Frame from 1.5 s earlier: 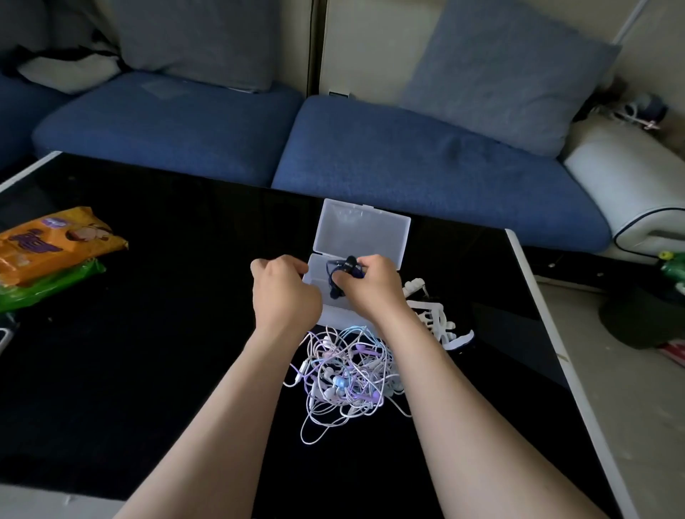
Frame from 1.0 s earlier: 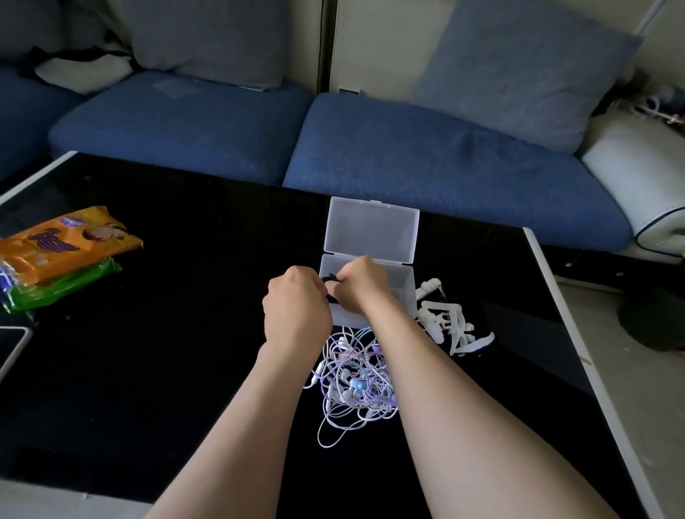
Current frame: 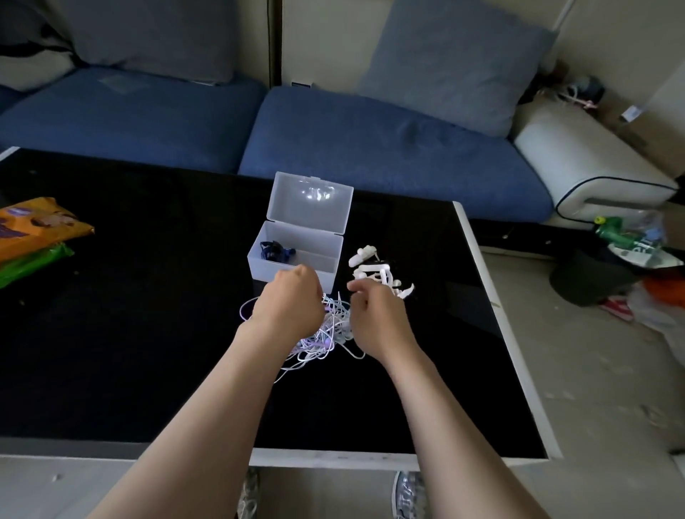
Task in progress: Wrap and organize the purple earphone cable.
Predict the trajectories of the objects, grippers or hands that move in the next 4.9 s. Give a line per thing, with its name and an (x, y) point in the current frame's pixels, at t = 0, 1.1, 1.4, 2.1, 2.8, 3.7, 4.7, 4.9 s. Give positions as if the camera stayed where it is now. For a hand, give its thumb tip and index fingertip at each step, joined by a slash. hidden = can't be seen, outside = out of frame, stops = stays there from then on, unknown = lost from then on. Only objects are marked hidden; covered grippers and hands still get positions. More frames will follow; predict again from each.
tangled bunch of pastel earphones: (321, 332) (320, 334) (327, 342) (333, 346) (355, 330) (349, 351) (352, 356) (352, 356)
purple earphone cable: (318, 342) (322, 343) (326, 356) (339, 352) (364, 347) (353, 351) (323, 311) (324, 302)
left hand: (304, 297)/(311, 297) (315, 352)/(308, 323) (325, 361)/(292, 337) (304, 312)/(334, 257) (337, 307)/(333, 288) (299, 277)/(309, 283) (298, 253)/(309, 265) (298, 263)/(331, 263)
right hand: (363, 295)/(351, 287) (335, 328)/(340, 305) (393, 352)/(376, 346) (366, 295)/(369, 316) (398, 235)/(394, 232) (374, 330)/(397, 330) (368, 302)/(362, 304) (369, 307)/(359, 300)

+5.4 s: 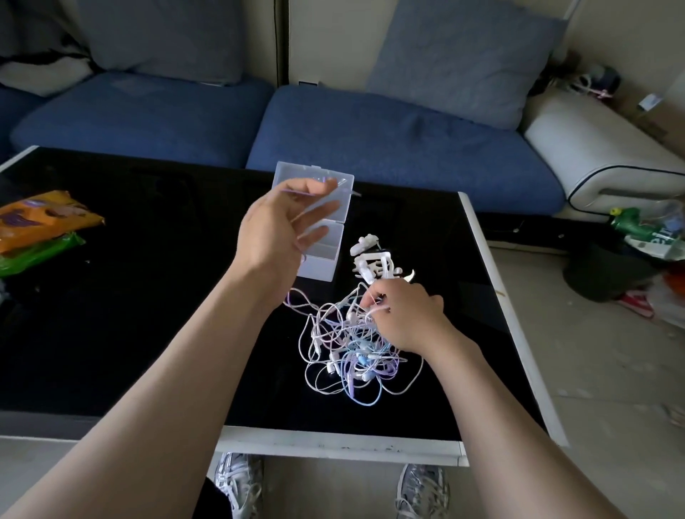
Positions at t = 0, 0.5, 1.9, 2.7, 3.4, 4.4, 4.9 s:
tangled bunch of pastel earphones: (351, 345) (357, 343) (366, 352) (361, 336) (347, 320) (358, 333) (371, 333)
purple earphone cable: (303, 289) (301, 308) (238, 336) (361, 349) (327, 322) (389, 227) (463, 307)
left hand: (301, 209)/(326, 196) (296, 248)/(271, 259) (358, 312)/(345, 324) (334, 286)/(321, 307) (282, 296)/(295, 268) (363, 241)/(357, 253) (370, 315)/(361, 323)
right hand: (387, 308)/(365, 307) (402, 306)/(401, 300) (379, 298)/(404, 318) (367, 290)/(366, 302) (401, 294)/(398, 311) (402, 237)/(395, 257) (527, 252)/(495, 237)

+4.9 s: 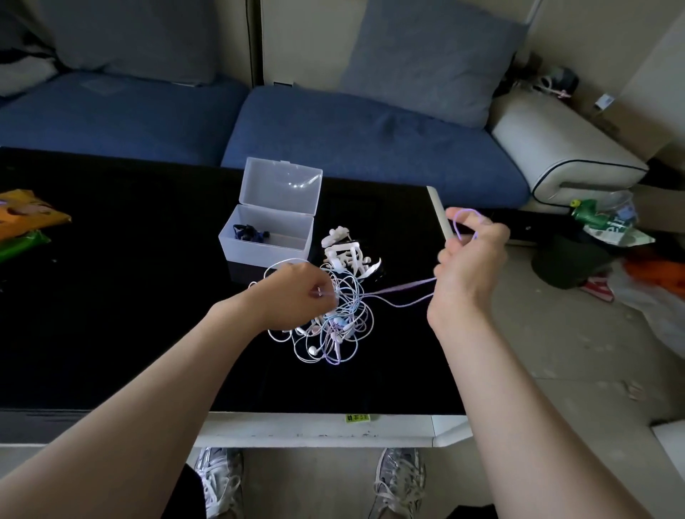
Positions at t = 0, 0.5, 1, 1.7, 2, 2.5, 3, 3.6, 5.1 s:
tangled bunch of pastel earphones: (337, 316) (322, 298) (322, 295) (330, 304) (321, 310) (314, 299) (302, 313) (288, 305) (289, 306)
purple earphone cable: (417, 285) (392, 320) (443, 322) (387, 330) (383, 329) (379, 256) (363, 358) (403, 260) (385, 280)
left hand: (335, 298)/(328, 307) (348, 357)/(339, 309) (345, 334)/(341, 313) (351, 259)/(338, 291) (326, 269)/(307, 295) (291, 255)/(282, 275) (329, 261)/(306, 277) (273, 251)/(258, 274) (261, 252)/(253, 265)
right hand: (471, 231)/(443, 218) (408, 291)/(405, 291) (366, 331)/(363, 326) (366, 256)/(368, 264) (354, 264)/(349, 276) (404, 243)/(405, 260) (334, 304)/(338, 316) (461, 248)/(455, 247) (453, 244)/(445, 236)

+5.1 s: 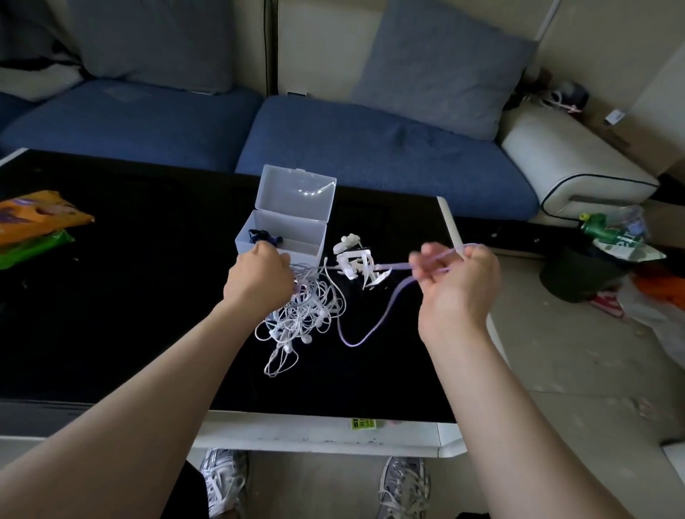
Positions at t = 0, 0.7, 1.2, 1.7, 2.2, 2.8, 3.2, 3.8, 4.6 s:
tangled bunch of pastel earphones: (302, 310) (298, 323) (299, 318) (301, 313) (316, 321) (317, 326) (310, 321) (311, 323) (318, 323)
purple earphone cable: (398, 287) (349, 369) (343, 371) (343, 372) (383, 355) (392, 312) (386, 370) (373, 374) (369, 391)
left hand: (277, 257)/(268, 269) (304, 254)/(288, 272) (304, 256)/(290, 273) (296, 252)/(296, 267) (330, 280)/(307, 294) (309, 294)/(319, 292) (288, 289)/(311, 284) (288, 290)/(331, 278) (306, 301)/(321, 300)
right hand: (465, 254)/(458, 245) (311, 306)/(328, 313) (304, 320)/(322, 332) (326, 312)/(323, 330) (373, 254)/(367, 278) (434, 229)/(419, 237) (407, 304)/(422, 322) (346, 299)/(340, 302) (353, 297)/(346, 310)

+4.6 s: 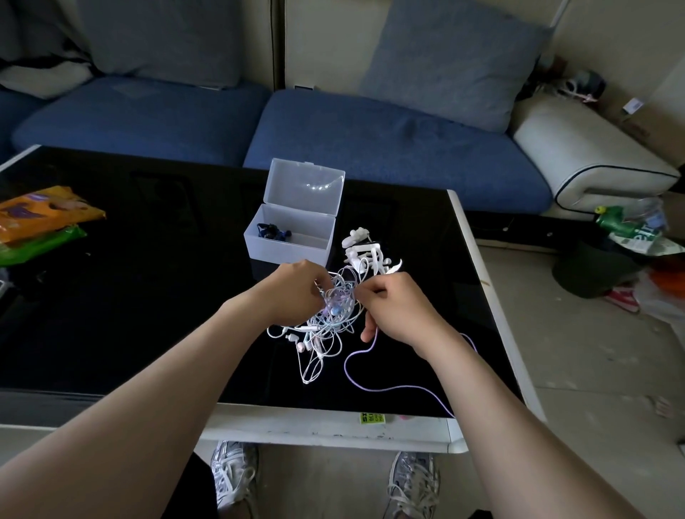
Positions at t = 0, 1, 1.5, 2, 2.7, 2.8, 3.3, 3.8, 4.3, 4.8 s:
tangled bunch of pastel earphones: (327, 317) (325, 310) (324, 311) (330, 304) (310, 303) (308, 303) (316, 312) (311, 318) (318, 314) (319, 313)
purple earphone cable: (380, 385) (390, 364) (347, 263) (377, 235) (372, 296) (365, 322) (342, 345) (339, 284) (346, 279) (399, 241)
left hand: (316, 295)/(331, 294) (342, 260)/(339, 272) (322, 212)/(334, 233) (356, 272)/(334, 252) (262, 256)/(285, 242) (264, 258)/(288, 245) (310, 274)/(331, 267) (324, 279)/(339, 269) (346, 272)/(336, 274) (311, 262)/(289, 268)
right hand: (363, 291)/(356, 304) (346, 263)/(359, 246) (369, 290)/(351, 288) (397, 228)/(383, 236) (405, 285)/(388, 289) (378, 307)/(360, 315) (357, 289)/(350, 288) (313, 303)/(346, 313) (340, 286)/(362, 304) (457, 229)/(445, 227)

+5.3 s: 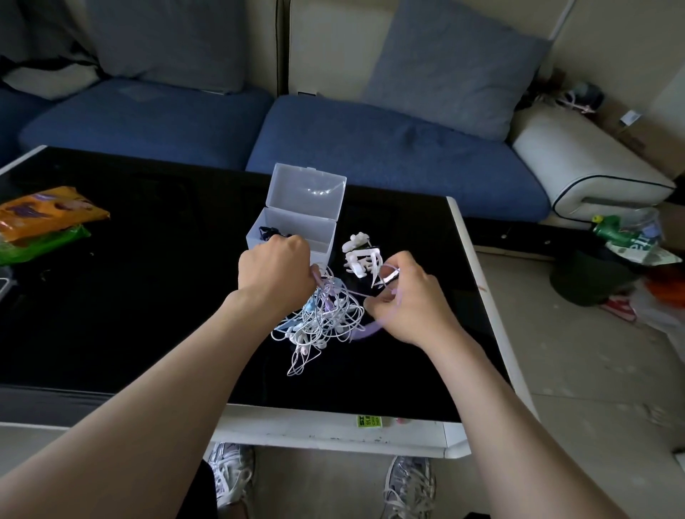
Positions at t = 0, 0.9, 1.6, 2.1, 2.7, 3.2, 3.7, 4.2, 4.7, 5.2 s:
purple earphone cable: (366, 321) (392, 326) (379, 310) (372, 322) (367, 390) (320, 403) (317, 404) (280, 395) (265, 384) (272, 384)
left hand: (313, 263)/(294, 265) (309, 248)/(290, 254) (349, 284)/(349, 279) (329, 281)/(341, 278) (309, 294)/(341, 266) (316, 294)/(345, 272) (297, 284)/(318, 288) (339, 269)/(322, 291) (319, 245)/(310, 262) (322, 224)/(325, 244)
right hand: (370, 300)/(382, 274) (406, 254)/(396, 261) (349, 270)/(386, 295) (355, 285)/(365, 294) (418, 368)/(411, 344) (347, 336)/(360, 311) (356, 284)/(352, 292) (369, 276)/(358, 279) (369, 300)/(359, 271) (338, 305)/(335, 269)

